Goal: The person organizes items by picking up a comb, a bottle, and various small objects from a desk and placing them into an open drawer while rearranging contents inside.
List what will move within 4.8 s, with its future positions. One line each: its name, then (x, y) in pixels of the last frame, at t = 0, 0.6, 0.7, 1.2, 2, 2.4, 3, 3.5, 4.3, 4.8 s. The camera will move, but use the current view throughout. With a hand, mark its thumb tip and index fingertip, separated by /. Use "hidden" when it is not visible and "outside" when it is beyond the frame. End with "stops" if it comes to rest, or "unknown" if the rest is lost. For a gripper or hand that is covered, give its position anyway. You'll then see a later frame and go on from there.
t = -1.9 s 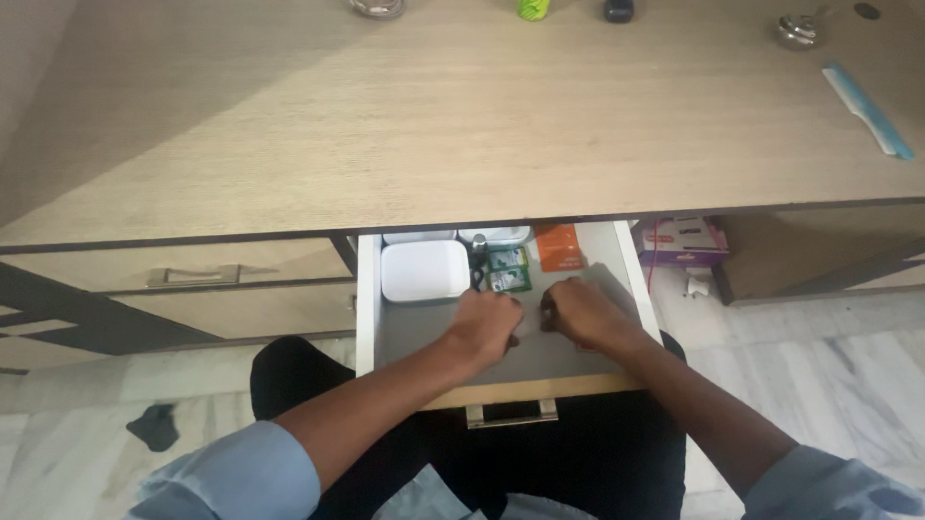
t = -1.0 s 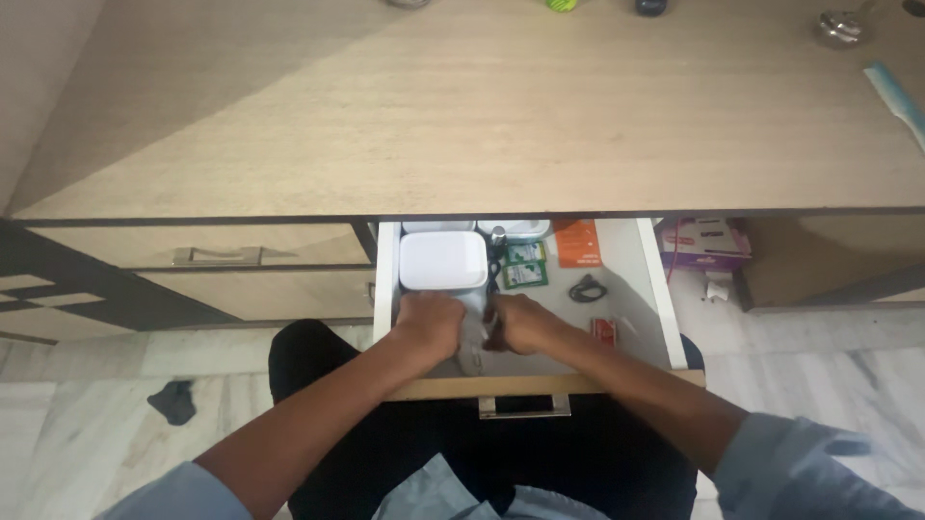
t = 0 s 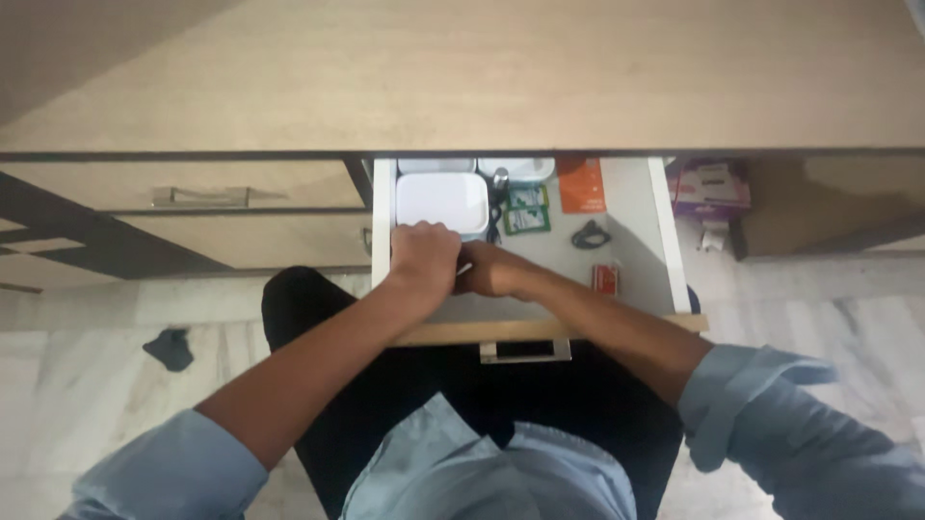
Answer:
dark gray coiled cable: (590, 235) (590, 235) (590, 235) (583, 229) (538, 256) (479, 280) (468, 280) stops
small black bundled cable: (494, 224) (494, 224) (494, 224) (494, 224) (494, 224) (494, 224) (487, 225) (490, 250) (477, 258) (486, 256)
left hand: (448, 273)/(444, 264) (451, 260)/(458, 264) (476, 253)/(485, 252) (537, 262)/(539, 253) (454, 263)/(455, 262) (445, 268)/(444, 263) (459, 270)/(451, 260) (453, 260)/(452, 259) (458, 268)/(451, 255) (462, 270)/(463, 264)
right hand: (450, 289)/(441, 270) (547, 250)/(540, 247) (594, 228)/(581, 220) (589, 231)/(589, 225) (541, 273)/(541, 266) (481, 295)/(475, 292) (480, 237)/(503, 235) (518, 277)/(529, 277) (480, 256)/(492, 252) (509, 241)/(502, 237)

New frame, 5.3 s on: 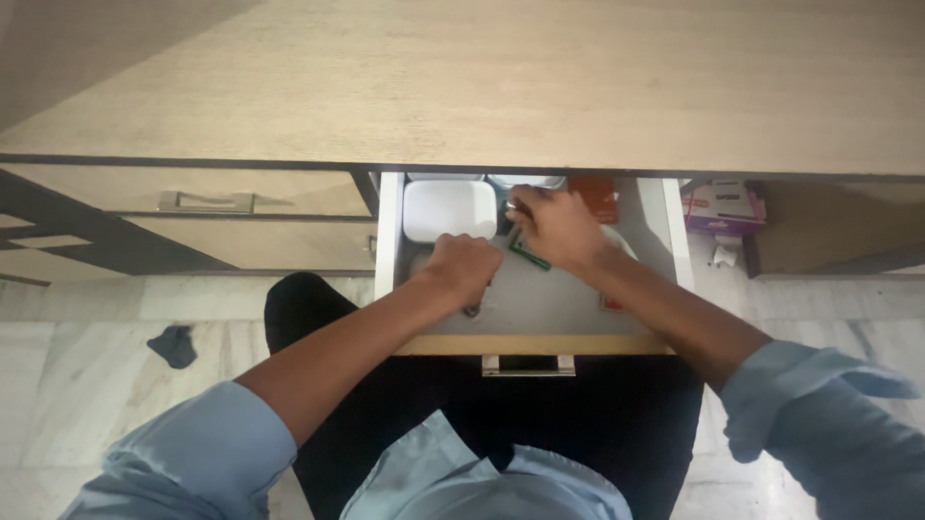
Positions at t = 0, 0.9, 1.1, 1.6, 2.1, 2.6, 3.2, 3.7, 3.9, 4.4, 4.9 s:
red matchbox: (611, 302) (611, 302) (611, 302) (611, 302) (611, 302) (611, 302) (611, 302) (570, 302) (559, 301) (521, 276) (513, 270)
green sachet: (528, 251) (528, 251) (528, 251) (537, 238) (535, 237) (527, 234) stops
left hand: (474, 289)/(474, 286) (499, 221)/(497, 201) (507, 247)/(500, 242) (507, 262)/(508, 266) (513, 269)/(515, 276) (471, 301)/(471, 287) (482, 282)/(485, 275) (477, 283)/(478, 280) (475, 284)/(479, 280) (480, 289)/(478, 284) (484, 278)/(487, 276)
right hand: (511, 212)/(515, 200) (556, 239)/(563, 235) (564, 225)/(572, 214) (550, 222)/(554, 222) (590, 292)/(612, 268) (602, 305)/(599, 298) (561, 235)/(551, 225) (567, 330)/(581, 308) (552, 312)/(559, 290) (517, 295)/(520, 257) (513, 284)/(516, 259)

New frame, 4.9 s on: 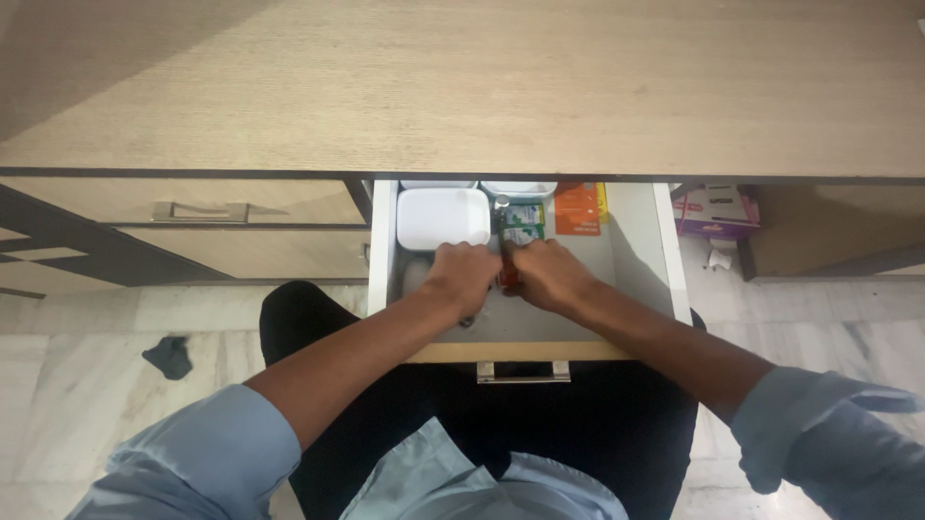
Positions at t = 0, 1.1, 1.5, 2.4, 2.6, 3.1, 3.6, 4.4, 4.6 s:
small black bundled cable: (481, 279) (481, 279) (503, 294) (479, 299) (482, 281) (479, 274) (480, 264) stops
left hand: (481, 285)/(484, 282) (483, 293)/(494, 284) (494, 304)/(491, 292) (451, 304)/(451, 298) (447, 313)/(448, 300) (449, 287)/(452, 287) (451, 288)/(451, 285) (490, 297)/(493, 286) (600, 276)/(590, 274)
right hand: (509, 290)/(513, 266) (510, 291)/(511, 291) (502, 303)/(519, 306) (501, 306)/(493, 305) (496, 309)/(493, 308) (481, 302)/(496, 307) (485, 276)/(492, 285) (547, 259)/(535, 253) (622, 232)/(617, 224)

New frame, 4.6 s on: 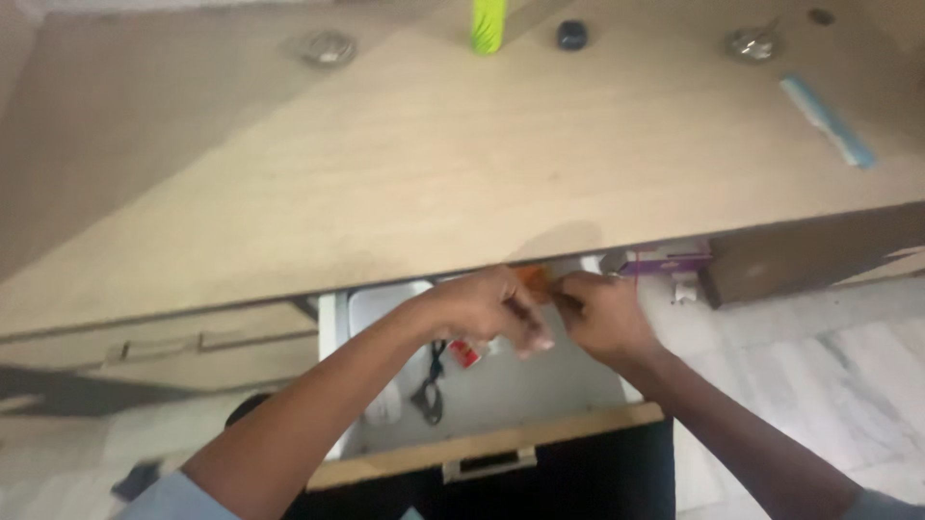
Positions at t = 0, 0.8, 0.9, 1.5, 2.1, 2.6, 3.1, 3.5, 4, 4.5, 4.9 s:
blue comb: (830, 121) (830, 121) (830, 121) (847, 121) (795, 71) (691, 121) (582, 281) (563, 326) (557, 332) (520, 360) (516, 375)
left hand: (540, 347)/(534, 345) (659, 150)/(659, 150) (684, 154)/(685, 150) (765, 157)/(765, 155) (737, 88)/(676, 61) (608, 222)/(598, 218) (555, 360)/(539, 354) (552, 316)/(549, 314) (542, 309)/(549, 308) (544, 299)/(550, 303) (532, 351)/(549, 349)
right hand: (558, 297)/(553, 290) (786, 174)/(793, 159) (814, 176)/(843, 152) (870, 167)/(864, 161) (857, 60)/(857, 54) (716, 79)/(768, 24) (598, 248)/(596, 206) (567, 288)/(567, 264) (571, 308)/(558, 281) (567, 324)/(576, 324) (575, 351)/(570, 352)

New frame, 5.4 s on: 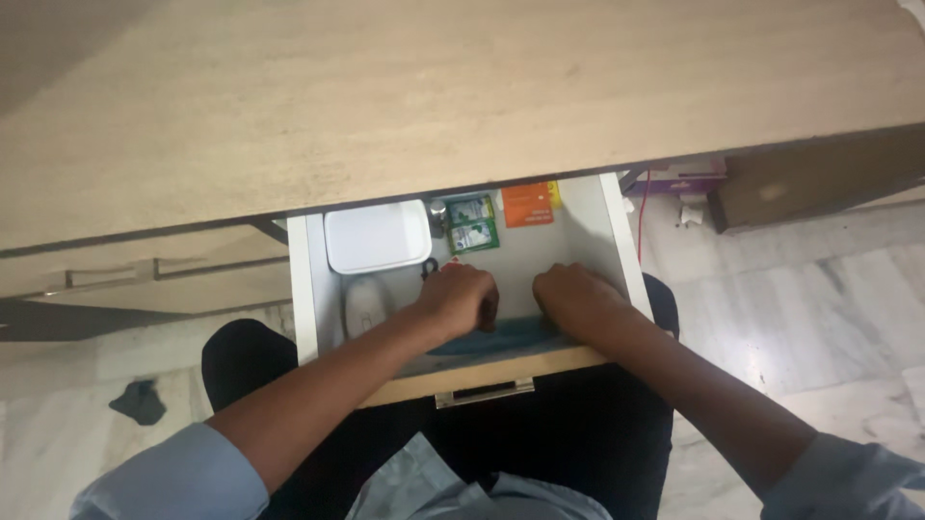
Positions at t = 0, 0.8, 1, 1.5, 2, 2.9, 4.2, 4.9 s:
white comb: (918, 11) (918, 11) (918, 11) (918, 11) (918, 11) (905, 22) outside (513, 199)
left hand: (483, 321)/(482, 323) (498, 316)/(491, 313) (493, 318)/(497, 315) (539, 279)/(540, 270) (720, 54)/(701, 73) (814, 51)/(790, 73) outside (439, 215)/(451, 202)
right hand: (549, 305)/(551, 309) (534, 314)/(533, 318) (534, 316)/(534, 318) (553, 283)/(557, 282) (878, 86)/(876, 76) (878, 99)/(879, 96) (727, 19)/outside (593, 193)/(582, 189)

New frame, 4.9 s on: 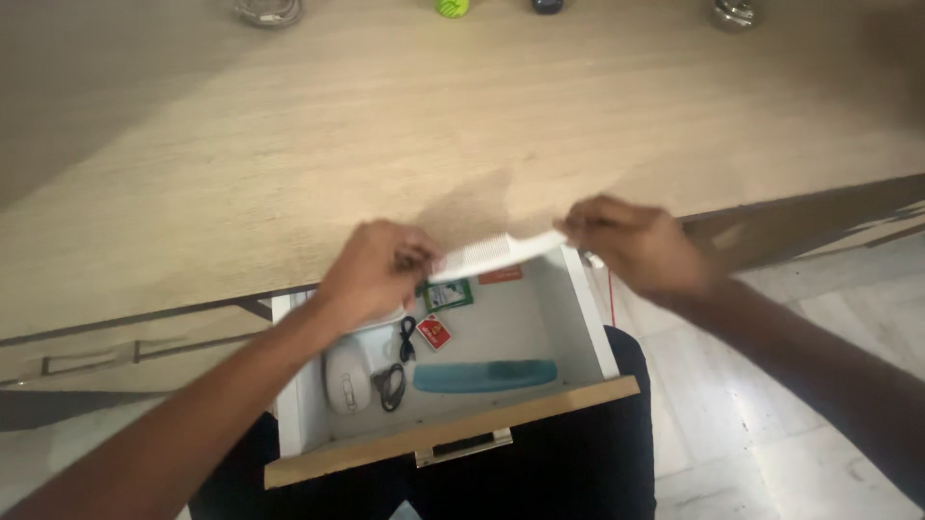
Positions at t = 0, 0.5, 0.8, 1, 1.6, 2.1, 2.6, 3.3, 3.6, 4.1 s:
white comb: (499, 253) (484, 337) (484, 325) (484, 328) (476, 332) (469, 359) (469, 359) hidden hidden hidden
left hand: (431, 265)/(442, 252) (435, 340)/(444, 333) (455, 334)/(448, 333) (447, 334)/(448, 330) (441, 335)/(435, 337) (439, 333)/(442, 338) (430, 227)/(434, 224) (248, 65)/(245, 53) (252, 49)/(244, 34) (249, 47)/(247, 40)
right hand: (571, 238)/(562, 234) (570, 335)/(541, 321) (559, 312)/(549, 313) (551, 309)/(547, 311) (538, 312)/(539, 318) (520, 310)/(528, 316) (516, 238)/(511, 240) (355, 102)/(339, 78) (316, 70)/(291, 18) (298, 53)/(295, 58)

